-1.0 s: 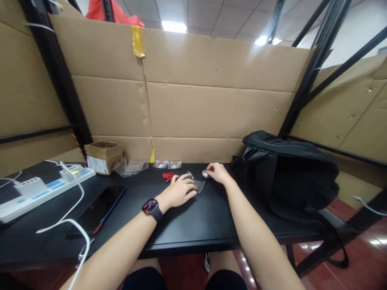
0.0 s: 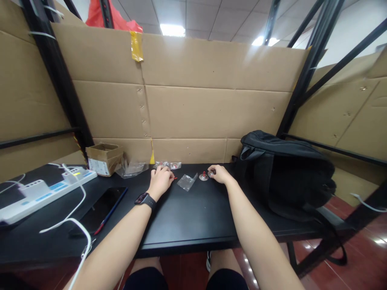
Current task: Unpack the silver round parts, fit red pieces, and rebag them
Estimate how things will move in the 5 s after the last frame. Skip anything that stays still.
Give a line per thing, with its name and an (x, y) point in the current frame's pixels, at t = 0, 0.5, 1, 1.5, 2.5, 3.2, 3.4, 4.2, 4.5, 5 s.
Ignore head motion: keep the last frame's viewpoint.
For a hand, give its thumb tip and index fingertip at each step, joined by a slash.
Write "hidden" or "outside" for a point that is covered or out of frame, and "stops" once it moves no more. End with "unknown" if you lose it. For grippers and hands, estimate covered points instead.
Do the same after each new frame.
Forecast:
silver round part: (210, 172) (201, 165) (184, 167) (180, 169) stops
small red piece: hidden (171, 165) (181, 171) stops
left hand: (173, 178)/(174, 180) (172, 166)/(172, 166) (182, 170)/(182, 169) stops
right hand: (211, 176)/(208, 171) (201, 169)/(199, 161) (184, 173)/(185, 163) (181, 176)/(182, 166) (180, 173)/(180, 175) (180, 176)/(182, 167) (180, 175)/(182, 165) (180, 176)/(184, 166) (181, 177)/(184, 166) (182, 176)/(181, 168)

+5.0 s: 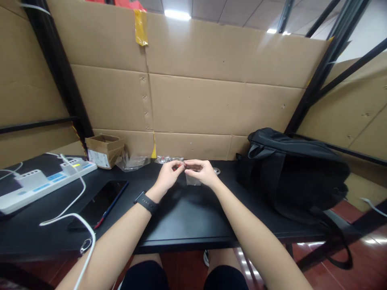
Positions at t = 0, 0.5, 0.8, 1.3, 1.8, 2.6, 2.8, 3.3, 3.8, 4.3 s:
silver round part with red stem: hidden hidden hidden hidden (205, 174) (186, 163) (185, 164) (190, 164) (207, 174) (205, 176)
silver round part: (184, 165) (185, 167) (186, 165) (189, 168) (186, 173) (183, 163) (183, 164) (188, 164) (206, 176) (204, 177)
small clear plastic bag: (193, 180) (193, 180) (193, 180) (193, 180) (193, 180) (193, 180) (193, 180) (193, 180) (202, 176) (198, 177)
left hand: (185, 166)/(186, 167) (185, 167)/(185, 168) (183, 163)/(184, 163) (188, 172)/(188, 173) (185, 170)/(186, 171) (184, 163)/(183, 164) (183, 163)/(182, 164) (187, 170)/(189, 170) (199, 190)/(199, 185) (203, 192)/(205, 184)
right hand: (186, 173)/(185, 164) (188, 167)/(186, 165) (189, 165)/(188, 167) (191, 166)/(189, 167) (207, 173)/(206, 172) (186, 165)/(185, 159) (184, 172)/(184, 159) (189, 171)/(190, 159) (207, 182)/(205, 174) (206, 183)/(206, 176)

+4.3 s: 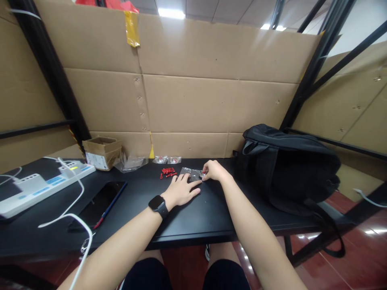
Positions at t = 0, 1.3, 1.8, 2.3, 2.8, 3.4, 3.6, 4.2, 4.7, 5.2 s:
silver round part with red stem: (203, 174) (196, 178) (193, 176) (194, 172) (190, 173) hidden hidden hidden hidden hidden
silver round part: (201, 175) (195, 180) (192, 178) (192, 174) (189, 174) hidden hidden hidden hidden hidden
left hand: (200, 189)/(202, 182) (195, 186)/(199, 183) (192, 188)/(196, 184) (192, 189)/(197, 185) (192, 189)/(197, 185) (186, 182)/(188, 172) (185, 177)/(185, 177) (184, 174)/(184, 167) (186, 180)/(187, 177) (186, 177)/(181, 181)
right hand: (204, 180)/(203, 174) (201, 181)/(197, 176) (198, 177)/(195, 172) (194, 179)/(192, 170) (193, 175)/(190, 167) (201, 172)/(195, 168) (195, 176)/(194, 173) (196, 173)/(196, 163) (195, 177)/(191, 173) (192, 179)/(191, 172)

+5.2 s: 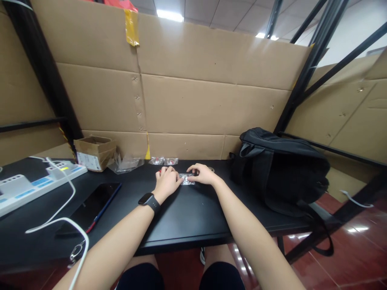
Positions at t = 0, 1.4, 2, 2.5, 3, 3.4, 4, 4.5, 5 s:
small clear plastic bag: (187, 179) (186, 161) stops
small clear plastic bag: hidden hidden hidden hidden (134, 159) (162, 157) (189, 175) (186, 175) (185, 171)
small clear plastic bag: hidden hidden hidden hidden hidden hidden (195, 171) (205, 169) (190, 165)
left hand: (183, 179)/(178, 183) (135, 163)/(133, 162) (137, 166)/(134, 165) (137, 166)/(134, 163) (135, 163)/(136, 155) (160, 164)/(163, 149) (180, 179)/(185, 160) (179, 180)/(186, 170) (187, 175)/(185, 160)
right hand: (189, 181)/(188, 174) (202, 167)/(199, 164) (210, 166)/(208, 163) (210, 168)/(208, 165) (209, 169)/(207, 167) (209, 170)/(207, 165) (197, 178)/(196, 161) (207, 170)/(206, 158) (196, 172)/(195, 160)

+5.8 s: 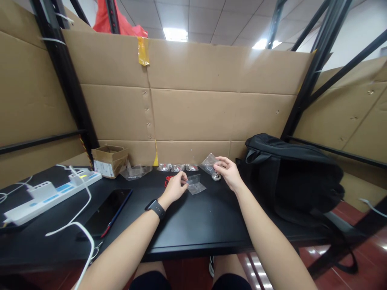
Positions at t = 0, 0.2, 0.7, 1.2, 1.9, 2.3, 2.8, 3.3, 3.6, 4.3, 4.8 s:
small clear plastic bag: (209, 164) (209, 165) (200, 174) (145, 167) (139, 171) (139, 171) (139, 171) (139, 171) (139, 171) hidden hidden
silver round part: (216, 176) (216, 176) (216, 176) (216, 176) (215, 176) (215, 177) (215, 176) (215, 176) (215, 176) (213, 169) (212, 169)
left hand: (187, 184)/(187, 181) (188, 185)/(186, 178) (195, 179)/(197, 177) (142, 168)/(143, 163) (203, 197)/(207, 186) (201, 196)/(202, 186) (200, 193)/(204, 181) (199, 192)/(198, 190) (198, 192)/(198, 186) (165, 181)/(166, 184) (162, 177)/(162, 181)
right hand: (215, 167)/(216, 159) (215, 167)/(216, 160) (207, 175)/(209, 157) (220, 161)/(221, 153) (214, 180)/(212, 172) (215, 181)/(212, 174) (216, 180)/(213, 175) (215, 179)/(213, 175) (215, 179)/(213, 174) (213, 174)/(213, 167) (212, 174)/(212, 167)

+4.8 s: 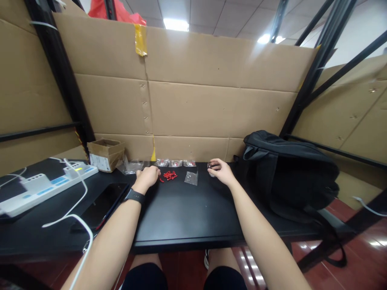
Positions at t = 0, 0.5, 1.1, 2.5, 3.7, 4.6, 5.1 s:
silver round part: (209, 165) (208, 165) (190, 167) (188, 170) (191, 181) (189, 196) (189, 196)
small red piece: (161, 180) (163, 174) (188, 169) (186, 170) (190, 178) (190, 195) (190, 195)
left hand: (159, 172)/(160, 176) (162, 175)/(162, 178) (188, 170)/(189, 170) (188, 171)/(188, 172) (192, 180)/(192, 182) (171, 181)/(173, 179) (176, 175)/(174, 178)
right hand: (209, 170)/(210, 163) (208, 170)/(208, 162) (191, 177)/(192, 163) (190, 178)/(192, 165) (192, 178)/(191, 178) (212, 176)/(210, 169) (213, 176)/(210, 170)

